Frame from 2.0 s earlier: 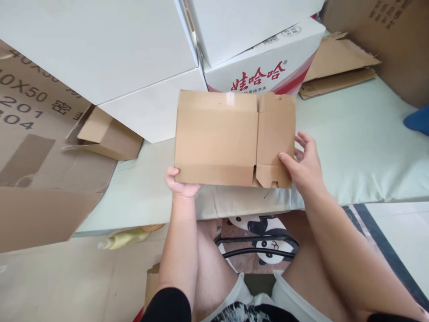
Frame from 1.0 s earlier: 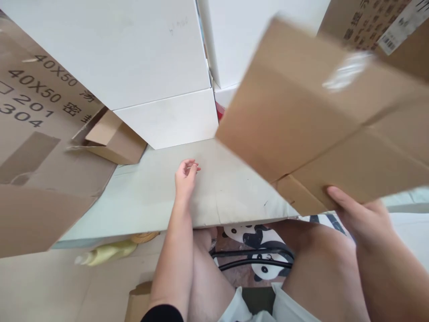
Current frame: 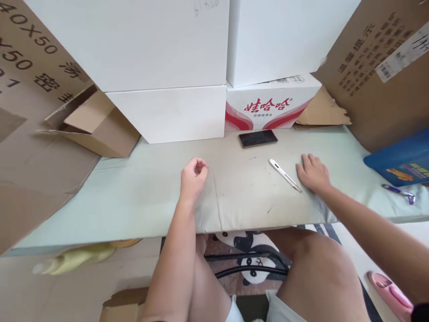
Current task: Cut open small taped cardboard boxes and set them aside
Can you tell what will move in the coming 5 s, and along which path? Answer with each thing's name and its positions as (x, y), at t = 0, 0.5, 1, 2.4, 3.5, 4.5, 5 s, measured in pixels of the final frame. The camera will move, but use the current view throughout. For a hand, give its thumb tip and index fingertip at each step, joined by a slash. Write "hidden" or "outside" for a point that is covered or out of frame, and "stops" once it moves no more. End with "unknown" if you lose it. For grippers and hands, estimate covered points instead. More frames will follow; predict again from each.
small taped cardboard box: (99, 125) (99, 125) (106, 131) (252, 174) (260, 188) (255, 173) (251, 170)
left hand: (206, 168)/(205, 168) (158, 166)/(156, 165) (79, 140)/(69, 143) (195, 176)/(189, 167) (209, 174)/(204, 157) (205, 167)/(223, 161) (206, 171)/(224, 160)
right hand: (297, 158)/(299, 157) (301, 175)/(300, 169) unknown

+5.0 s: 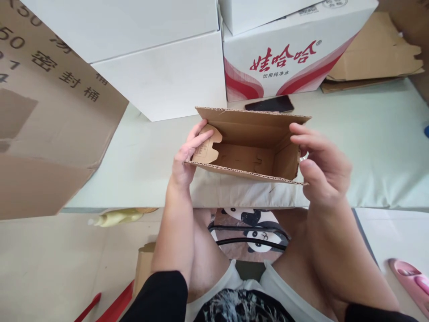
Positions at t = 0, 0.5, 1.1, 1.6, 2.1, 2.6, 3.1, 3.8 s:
small taped cardboard box: (249, 146) (250, 141) (250, 141) (249, 143) (251, 145) (249, 148) (231, 131) (271, 134)
left hand: (182, 145)/(213, 134) (182, 129)/(216, 131) (185, 133)/(218, 134) (188, 139)/(218, 154) (215, 142)/(209, 126) (217, 140)/(214, 125) (183, 131)/(185, 127) (242, 153)/(243, 164)
right hand: (304, 158)/(282, 141) (316, 146)/(321, 123) (306, 149)/(309, 123) (292, 155)/(280, 140) (302, 153)/(305, 129) (284, 159)/(275, 145) (274, 164)/(272, 131) (312, 166)/(294, 139)

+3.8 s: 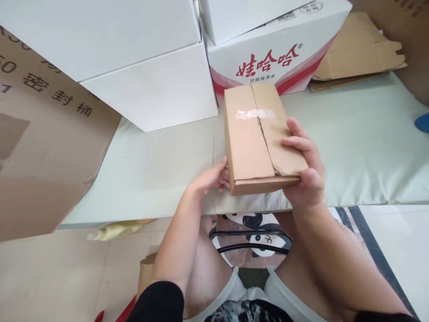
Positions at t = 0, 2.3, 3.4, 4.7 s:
small taped cardboard box: (260, 139) (266, 169) stops
white utility knife: hidden hidden (310, 189) (347, 204)
left hand: (235, 159)/(237, 169) (260, 177)/(269, 164) (262, 177)/(259, 157) (262, 177)/(259, 157)

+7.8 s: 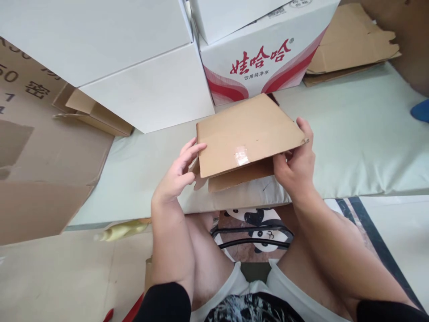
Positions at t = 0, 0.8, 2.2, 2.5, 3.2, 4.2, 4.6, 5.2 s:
small taped cardboard box: (248, 143) (223, 143) (239, 183) (231, 155) (250, 130) outside (348, 25) (348, 25)
left hand: (195, 178)/(204, 147) (158, 145)/(178, 141) (193, 152)/(192, 144) (201, 146)/(177, 140) (198, 151)/(191, 146) (196, 151)/(196, 151) (195, 147)/(196, 149) (181, 158)/(182, 156)
right hand: (275, 150)/(294, 117) (271, 157)/(261, 145) (274, 145)/(287, 123) (262, 152)/(270, 134) (276, 144)/(276, 138) (383, 100)/(361, 85) (305, 119)/(309, 113) (306, 142)/(312, 133)

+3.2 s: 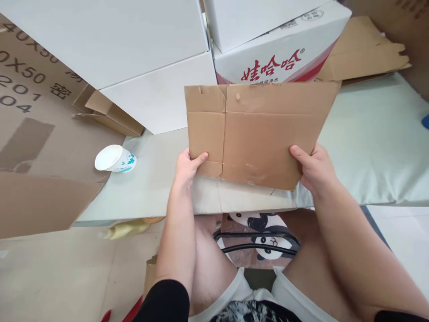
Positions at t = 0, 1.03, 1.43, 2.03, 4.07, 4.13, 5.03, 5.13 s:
small taped cardboard box: (258, 134) outside (356, 37) stops
small cardboard box with torn tape: (109, 113) (109, 113) (109, 113) (109, 113) (109, 113) (109, 113) (104, 130) (105, 144)
left hand: (208, 153)/(200, 148) (205, 153)/(205, 153) (205, 149)/(205, 151) (190, 160)/(191, 157) unknown
right hand: (286, 148)/(284, 142) (396, 108)/(372, 94) (314, 125)/(317, 119) (314, 147)/(320, 139) stops

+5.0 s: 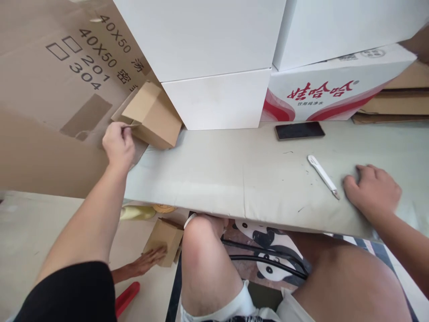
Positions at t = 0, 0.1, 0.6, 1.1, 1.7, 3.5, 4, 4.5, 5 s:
small cardboard box with torn tape: (151, 116) (150, 130) (234, 166) (271, 161) (274, 162) (283, 178) (263, 149) (301, 156) (306, 165)
left hand: (127, 132)/(131, 129) (117, 147)/(121, 143) (175, 152)/(168, 151) (202, 151)/(207, 153) (208, 146)/(224, 143) (250, 159)/(248, 155) (221, 147)/(223, 151) unknown
right hand: (349, 173)/(355, 169) (349, 173)/(354, 169) (357, 167)/(352, 155) (329, 164)/(307, 156) (294, 193)/(289, 186) (327, 180)/(306, 172) (315, 190)/(310, 146) (334, 181)/(345, 140) (324, 179)/(317, 152)

